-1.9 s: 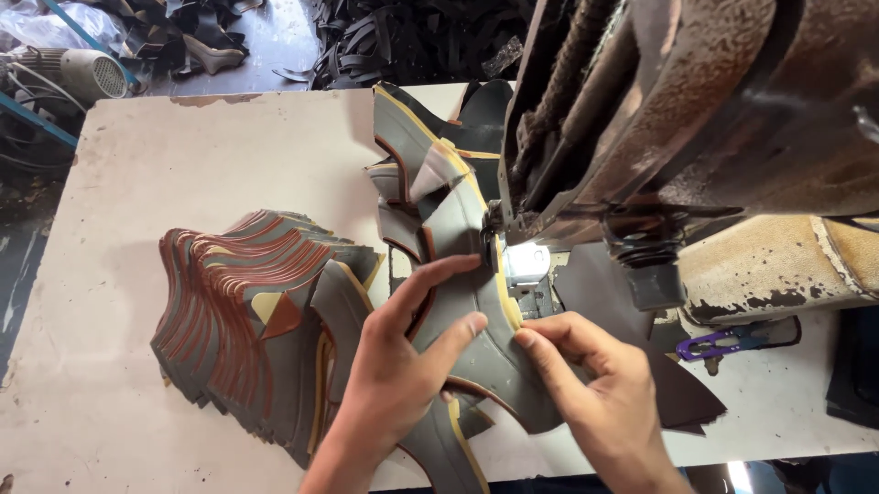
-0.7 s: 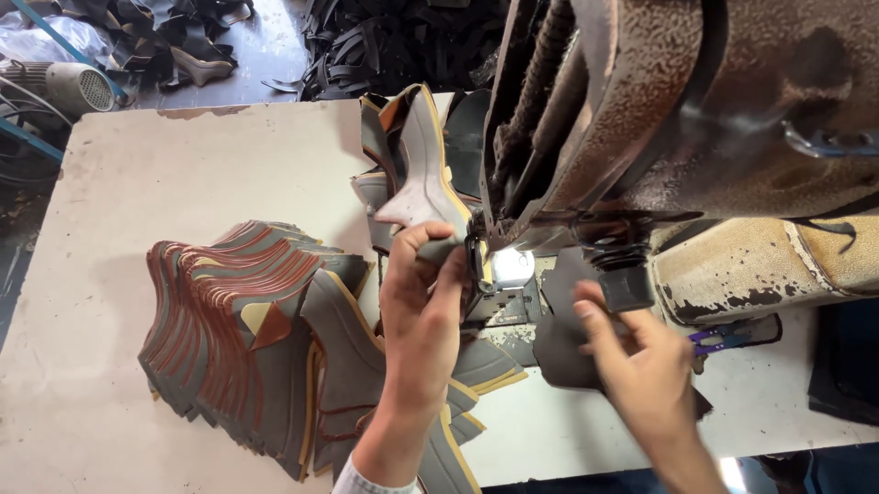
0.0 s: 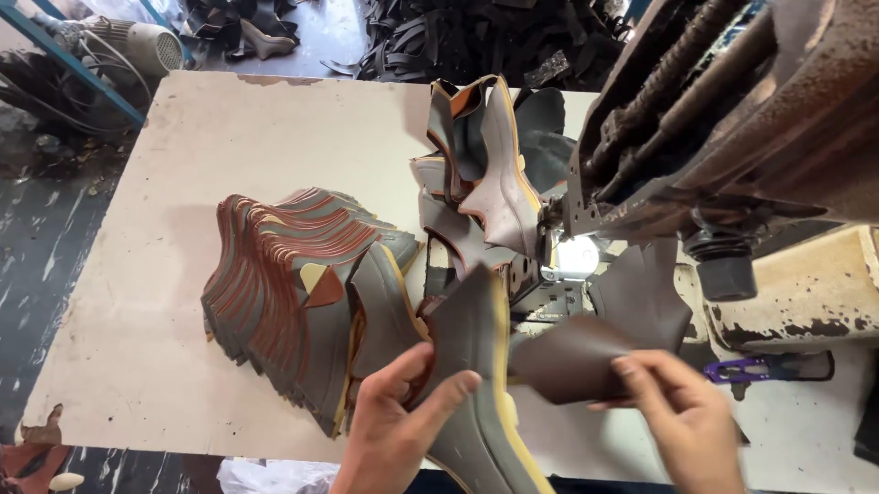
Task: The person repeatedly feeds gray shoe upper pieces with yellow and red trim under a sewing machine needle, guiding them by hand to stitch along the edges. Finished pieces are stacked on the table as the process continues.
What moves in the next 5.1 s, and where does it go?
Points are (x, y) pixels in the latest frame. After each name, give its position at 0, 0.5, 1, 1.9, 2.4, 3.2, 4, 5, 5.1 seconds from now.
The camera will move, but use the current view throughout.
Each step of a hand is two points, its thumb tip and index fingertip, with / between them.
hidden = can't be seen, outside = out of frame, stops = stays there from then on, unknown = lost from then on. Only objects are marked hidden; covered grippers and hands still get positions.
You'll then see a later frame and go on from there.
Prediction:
gray shoe upper with yellow and red trim: (474, 405) (527, 411) (541, 359) (528, 351) (523, 341) (534, 227) (532, 171) (529, 140) (529, 140)
gray shoe upper with yellow and red trim: (387, 316) (387, 316) (387, 316) (387, 316) (387, 316) (387, 316) (387, 316) (430, 364) (437, 367)
dark brown lining piece: (643, 302) (643, 302) (643, 302) (643, 302) (643, 302) (643, 302) (643, 302) (601, 316) (564, 329)
left hand: (473, 381)/(461, 363) (503, 333)/(526, 314) (552, 307)/(571, 263) (551, 282)/(546, 260) (543, 256)/(536, 238) (538, 250)/(506, 185) (534, 242)/(529, 214) (391, 336)/(389, 312) (413, 366)/(406, 329)
right hand: (631, 365)/(616, 364) (558, 413)/(545, 396) (546, 395)/(540, 369) (520, 397)/(519, 375) (539, 379)/(538, 376) (586, 325)/(580, 314) (565, 285)/(552, 283) (618, 343)/(611, 333) (583, 349)/(575, 344)

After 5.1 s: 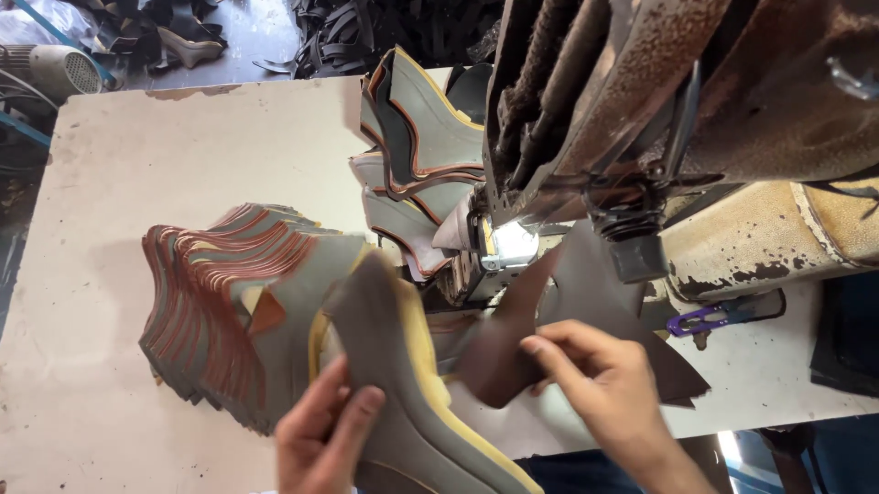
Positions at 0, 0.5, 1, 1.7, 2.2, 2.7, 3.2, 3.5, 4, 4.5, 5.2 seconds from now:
gray shoe upper with yellow and red trim: (396, 391) (465, 389) (601, 387) (469, 439) (486, 377) (468, 370) (478, 277) (465, 240) (454, 191) (408, 160) (441, 179)
gray shoe upper with yellow and red trim: hidden hidden (354, 384) (339, 352) (339, 352) (339, 352) (339, 352) (339, 352) (339, 352) (339, 352) (411, 383)
dark brown lining piece: (508, 336) (520, 365) (531, 391) hidden hidden hidden hidden hidden hidden hidden hidden
dark brown lining piece: (604, 302) (604, 302) (604, 302) (604, 302) (604, 302) (604, 302) (604, 302) (604, 302) (604, 302) (604, 302) (505, 342)
left hand: (371, 394)/(360, 355) (450, 380)/(423, 368) (369, 385)/(305, 326) (425, 372)/(460, 335) (473, 301)/(485, 269) (463, 270)/(465, 251) (483, 294)/(469, 233) (460, 244)/(427, 189) (481, 295)/(467, 255) (461, 228)/(445, 204) (422, 396)/(367, 303)
right hand: (540, 345)/(533, 340) (500, 400)/(484, 387) (623, 378)/(595, 373) (531, 429)/(517, 413) (510, 417)/(503, 396) (504, 401)/(500, 398) (534, 319)/(526, 315) (528, 321)/(523, 310) (508, 318)/(493, 314) (576, 284)/(560, 273) (557, 361)/(547, 348)

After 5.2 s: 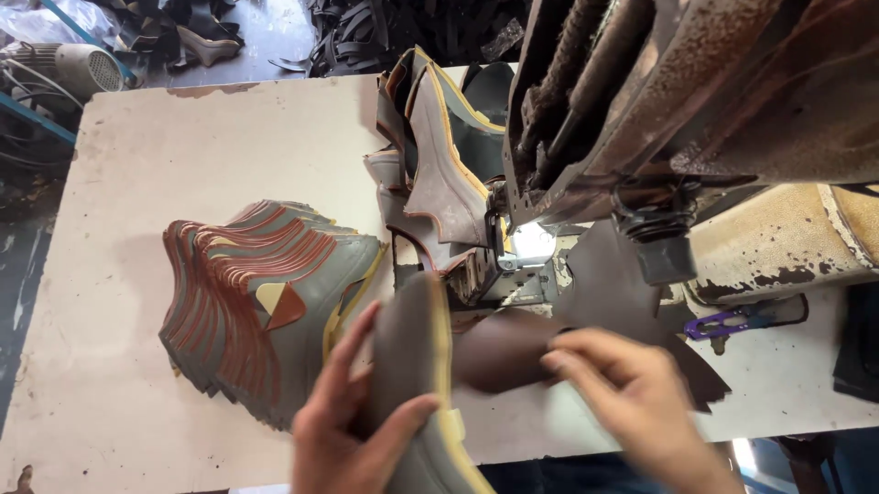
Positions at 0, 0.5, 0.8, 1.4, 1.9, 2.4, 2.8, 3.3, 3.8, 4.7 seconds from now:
gray shoe upper with yellow and red trim: (412, 391) (459, 407) (488, 392) (472, 367) (474, 316) (459, 252) (455, 205) (422, 173) (412, 164) (412, 164)
gray shoe upper with yellow and red trim: hidden hidden hidden hidden hidden hidden hidden (484, 348) (447, 357) (402, 392)
dark brown lining piece: (611, 295) (611, 295) (611, 295) (611, 295) (611, 295) (611, 295) (611, 295) (611, 295) (605, 302) (475, 389)
left hand: (423, 401)/(367, 306) (434, 356)/(468, 336) (480, 348)/(495, 311) (482, 295)/(475, 265) (491, 328)/(478, 245) (475, 269)/(418, 202) (486, 304)/(470, 264) (469, 242)/(454, 213) (448, 384)/(426, 350) (384, 385)/(389, 360)
right hand: (561, 364)/(551, 351) (512, 420)/(504, 414) (527, 421)/(517, 402) (502, 409)/(500, 402) (525, 346)/(519, 347) (530, 333)/(523, 324) (510, 329)/(492, 325) (610, 304)/(625, 285) (644, 306)/(643, 291) (504, 373)/(518, 385)

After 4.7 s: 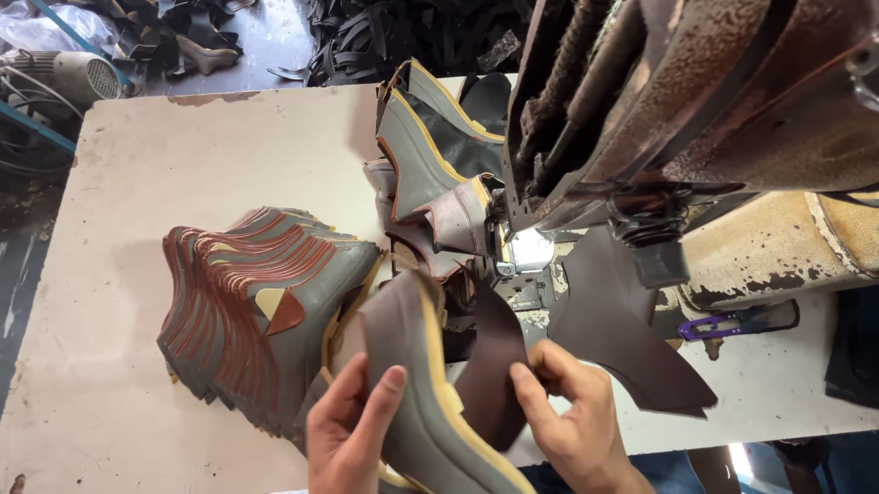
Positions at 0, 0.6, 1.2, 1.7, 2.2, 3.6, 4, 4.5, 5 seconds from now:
gray shoe upper with yellow and red trim: (412, 384) (423, 442) (417, 385) (494, 392) (616, 382) (506, 383) (504, 386) (492, 376) (499, 346)
gray shoe upper with yellow and red trim: hidden hidden outside outside hidden (421, 303) stops
gray shoe upper with yellow and red trim: hidden (420, 329) (489, 266) stops
dark brown lining piece: (492, 368) (467, 411) (462, 366) (449, 403) (570, 410) (541, 263) hidden hidden hidden
left hand: (394, 378)/(399, 355) (410, 469)/(410, 422) (401, 394)/(408, 377) outside/(404, 488) unknown
right hand: (512, 369)/(525, 382) (456, 357)/(455, 350) (462, 396)/(459, 399) (544, 410)/(536, 411) (658, 412)/(642, 405) (531, 425)/(523, 398) (518, 423)/(510, 398) (508, 410)/(498, 398) (527, 377)/(523, 374)

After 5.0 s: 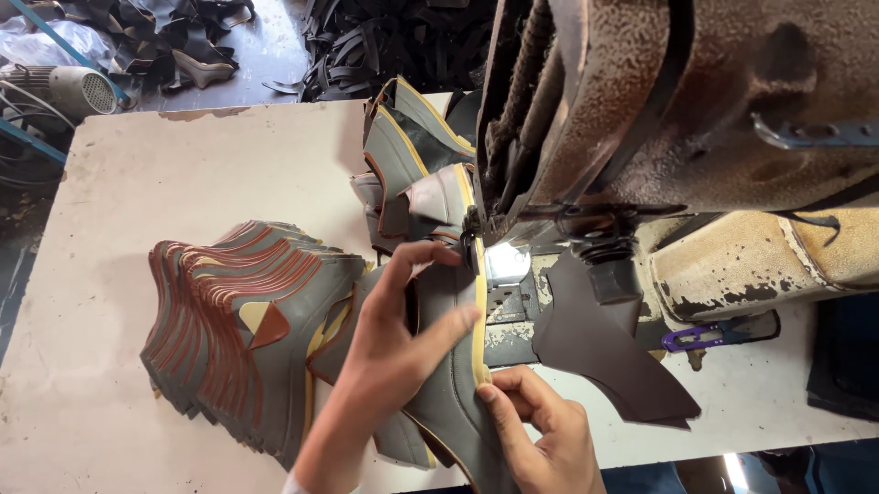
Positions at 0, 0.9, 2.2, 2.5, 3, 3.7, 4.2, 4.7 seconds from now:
gray shoe upper with yellow and red trim: (450, 370) (437, 263) (436, 193) stops
gray shoe upper with yellow and red trim: (343, 350) (343, 350) (343, 350) (356, 387) (393, 442) (446, 401) (440, 372) (441, 295)
dark brown lining piece: (597, 340) (597, 340) (597, 340) (560, 336) (416, 381) hidden hidden hidden
left hand: (462, 303)/(448, 266) (448, 288)/(433, 234) (372, 311)/(343, 275) (360, 375)/(334, 357) (377, 386)/(398, 362) (442, 334)/(452, 300) (446, 282)/(444, 262) (457, 304)/(447, 248)
right hand: (489, 397)/(486, 394) (508, 340)/(503, 332) (608, 328)/(633, 324) (624, 323)/(622, 310) (471, 423)/(459, 405) (487, 432)/(477, 422) (486, 403)/(477, 394) (513, 333)/(509, 327)

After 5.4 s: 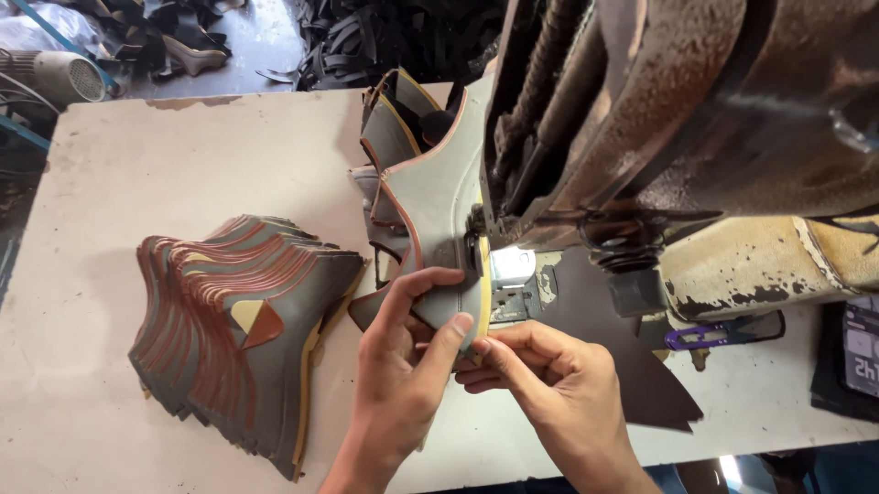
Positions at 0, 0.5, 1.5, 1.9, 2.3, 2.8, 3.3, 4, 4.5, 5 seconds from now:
gray shoe upper with yellow and red trim: (442, 220) (398, 171) (371, 168) stops
gray shoe upper with yellow and red trim: (368, 310) (368, 310) (436, 389) (453, 405) (458, 384) (456, 331) (443, 276) (431, 224) (423, 224) (423, 224)
gray shoe upper with yellow and red trim: (287, 336) (287, 336) (287, 336) (287, 336) (287, 336) (287, 336) (287, 336) (287, 336) (317, 296) (305, 346)
dark brown lining piece: (604, 318) (604, 318) (484, 352) hidden hidden hidden hidden hidden hidden hidden
dark brown lining piece: hidden hidden (604, 347) (604, 347) (604, 347) (604, 347) (604, 347) (604, 347) (604, 347) (549, 335)
left hand: (467, 320)/(457, 276) (453, 243)/(443, 221) (414, 371)/(419, 341) (445, 355)/(453, 304) (460, 320)/(467, 283) (460, 329)/(450, 271) (446, 284)/(432, 234) (455, 269)/(446, 247) (341, 318)/(295, 267) (304, 381)/(290, 372)
right hand: (492, 343)/(475, 340) (567, 300)/(562, 290) (488, 417)/(481, 411) (497, 445)/(485, 418) (488, 425)/(480, 414) (503, 369)/(492, 355) (508, 344)/(498, 332) (492, 313)/(476, 308) (612, 337)/(647, 322) (594, 351)/(594, 333)

